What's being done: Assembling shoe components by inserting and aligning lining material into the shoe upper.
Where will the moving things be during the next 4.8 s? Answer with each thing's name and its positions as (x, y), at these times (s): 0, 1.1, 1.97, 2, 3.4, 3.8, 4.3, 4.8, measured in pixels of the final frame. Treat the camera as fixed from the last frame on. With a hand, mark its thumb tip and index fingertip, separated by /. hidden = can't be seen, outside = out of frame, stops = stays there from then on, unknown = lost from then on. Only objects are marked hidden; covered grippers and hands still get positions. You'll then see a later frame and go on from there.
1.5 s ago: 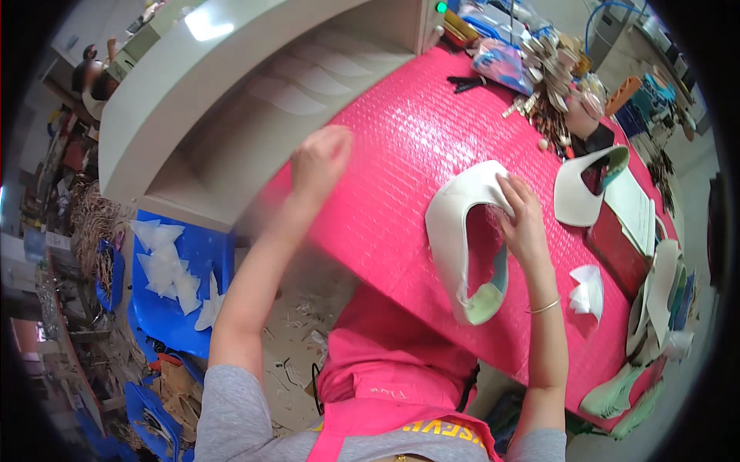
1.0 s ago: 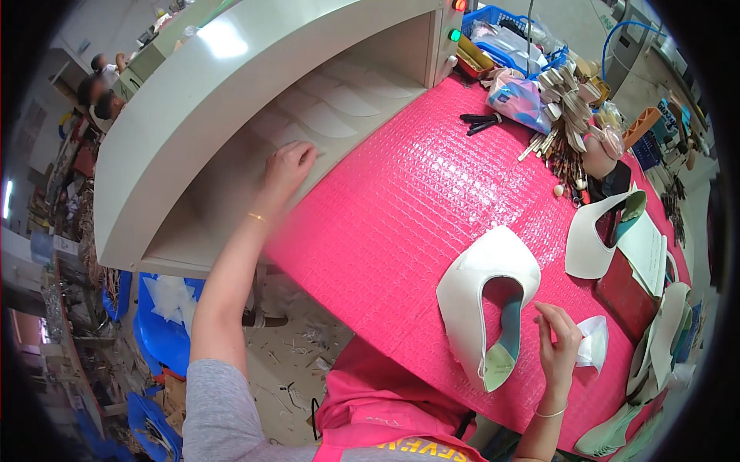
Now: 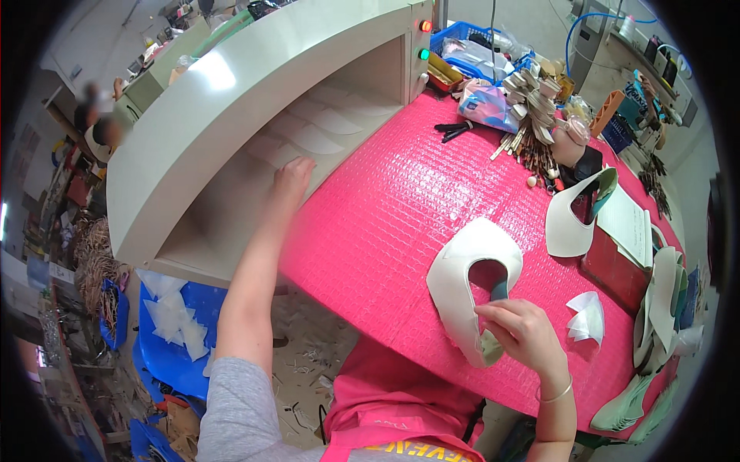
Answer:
white shoe upper with green and blue lining: (468, 283) (468, 283) (520, 260) (524, 258) (529, 273) (552, 205) (518, 238) (512, 249)
translucent white lining sheet: (275, 152) (301, 216) (593, 337) (593, 334) (577, 261) (604, 242) (553, 322) (530, 309)
left hand: (315, 168)/(313, 158) (287, 168)/(290, 173) (535, 328)/(521, 324) (548, 309)/(536, 313) (593, 208)/(580, 231) (568, 265)/(575, 249) (504, 308)/(522, 303) (484, 328)/(497, 321)
right hand: (488, 328)/(484, 312) (356, 260)/(366, 181) (596, 343)/(604, 317) (595, 338)/(603, 312) (544, 300)/(590, 268) (601, 294)/(597, 280) (548, 336)/(563, 309) (565, 269)/(575, 264)

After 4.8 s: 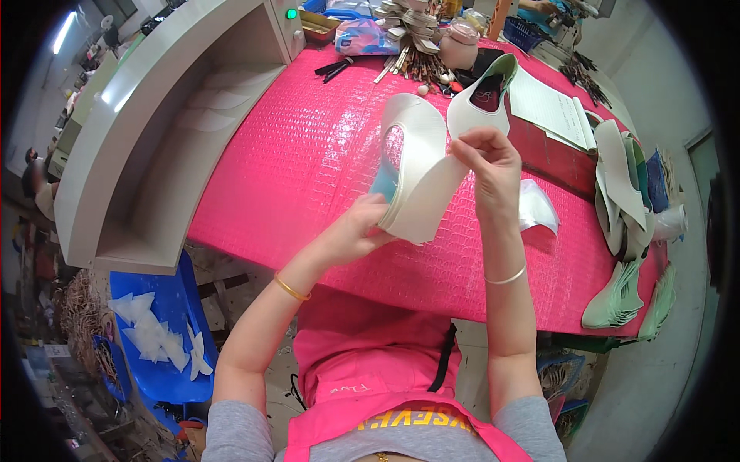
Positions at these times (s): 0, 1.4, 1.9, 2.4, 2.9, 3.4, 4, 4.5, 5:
white shoe upper with green and blue lining: (410, 156) (411, 165) (388, 161) (365, 171) (358, 150) (437, 181) (408, 179) (402, 162) (348, 153)
translucent white lining sheet: (428, 199) (427, 208) (396, 196) (369, 181) (370, 171) (448, 215) (415, 235) (414, 213) (389, 167)
left hand: (396, 238)/(406, 226) (404, 247)/(405, 245) (370, 168)/(385, 171) (326, 142)/(358, 147) (326, 131)/(355, 143) (325, 96)/(313, 83) (313, 58)/(310, 44) (378, 206)/(384, 194) (394, 191)/(390, 219)
right hand: (453, 145)/(464, 138) (459, 132)/(442, 149) (413, 149)/(400, 156) (392, 215)/(383, 217) (387, 201)/(376, 187) (469, 217)/(475, 234) (428, 256)/(438, 255) (429, 223)/(428, 219) (418, 136)/(398, 167)

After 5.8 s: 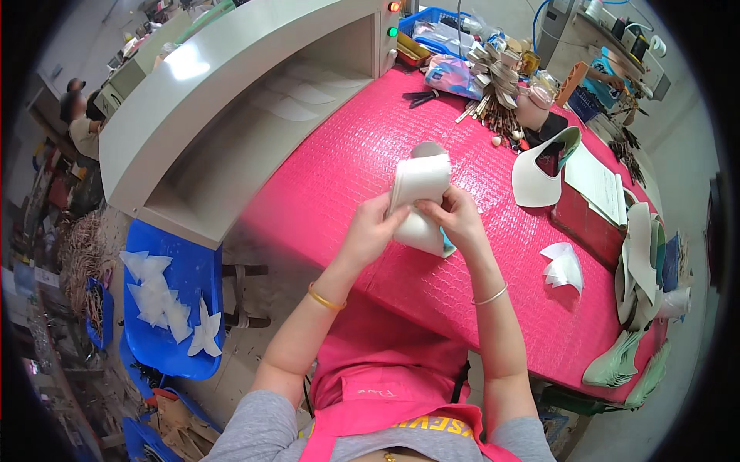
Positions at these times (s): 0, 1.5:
white shoe upper with green and blue lining: (422, 199) (422, 164)
left hand: (407, 209)/(413, 198) (368, 123)/(428, 121)
right hand: (419, 202)/(415, 190) (479, 172)/(499, 156)

